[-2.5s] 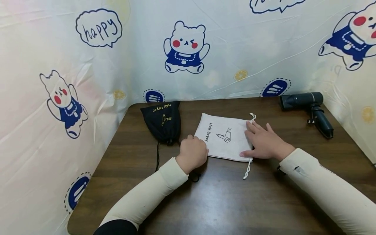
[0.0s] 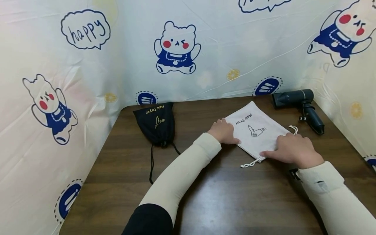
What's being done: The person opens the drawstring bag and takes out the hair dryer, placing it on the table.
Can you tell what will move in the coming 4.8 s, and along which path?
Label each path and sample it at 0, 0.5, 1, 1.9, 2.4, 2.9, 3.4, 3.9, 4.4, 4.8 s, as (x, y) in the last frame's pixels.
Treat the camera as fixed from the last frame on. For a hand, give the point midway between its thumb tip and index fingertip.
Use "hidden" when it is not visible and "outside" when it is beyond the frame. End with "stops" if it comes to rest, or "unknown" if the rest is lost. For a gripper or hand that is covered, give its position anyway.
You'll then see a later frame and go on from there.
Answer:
white drawstring bag: (257, 132) (261, 130) (264, 128) (266, 125) stops
left hand: (229, 136) (234, 129) (237, 127) (240, 124) (241, 122) unknown
right hand: (266, 154) (270, 151) (273, 147) (275, 143) (276, 142) (275, 141) (275, 142) (271, 137) (250, 136) (237, 130)

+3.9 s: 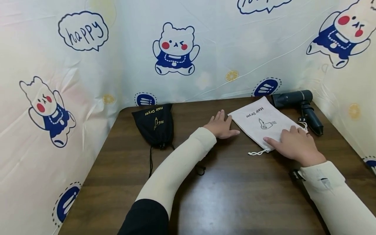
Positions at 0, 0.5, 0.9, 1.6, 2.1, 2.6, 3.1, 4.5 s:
left hand: (230, 123) (214, 123) (201, 123) (164, 119) (149, 114) (142, 114) (142, 115) (148, 117)
right hand: (271, 138) (249, 137) (236, 132) (203, 140) (184, 144) (168, 142) (155, 141) (161, 143)

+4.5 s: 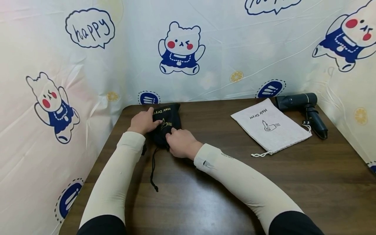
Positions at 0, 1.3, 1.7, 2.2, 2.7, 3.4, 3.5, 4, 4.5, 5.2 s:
black drawstring bag: (164, 125) (177, 129) (181, 130) (186, 133) (193, 136) (198, 139) (199, 140) (200, 140) (200, 141) (197, 141)
left hand: (151, 116) (161, 119) (165, 120) (171, 122) (177, 125) (181, 128) (182, 128) (183, 129) (182, 130) (188, 165)
right hand: (164, 142) (177, 147) (182, 149) (188, 151) (194, 155) (200, 160) (201, 161) (203, 163) (203, 163) (212, 166)

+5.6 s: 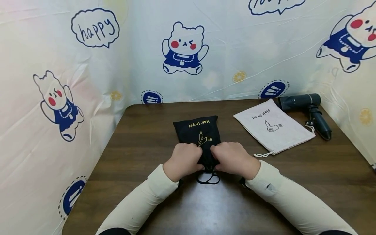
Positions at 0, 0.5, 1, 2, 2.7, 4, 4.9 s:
left hand: (193, 164) (193, 165) (194, 160) (191, 143) (190, 144) stops
right hand: (212, 164) (211, 163) (212, 159) (209, 141) stops

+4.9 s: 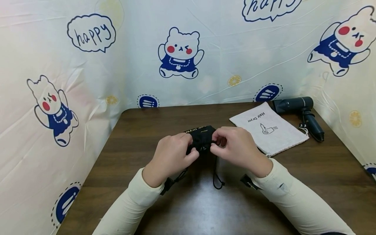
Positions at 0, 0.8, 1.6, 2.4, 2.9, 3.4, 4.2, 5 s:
left hand: (185, 149) (184, 149) (181, 148) (178, 149) (176, 148) (174, 148) (171, 148) (170, 146)
right hand: (208, 143) (209, 142) (211, 141) (213, 139) (214, 138) (215, 137) (217, 135) (219, 133)

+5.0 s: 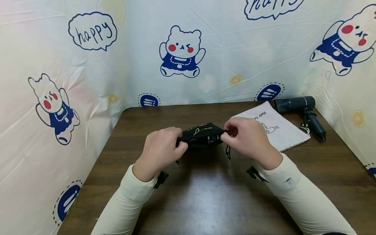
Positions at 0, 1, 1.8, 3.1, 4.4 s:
right hand: (220, 133) (222, 131) (225, 131) (222, 131) (225, 140)

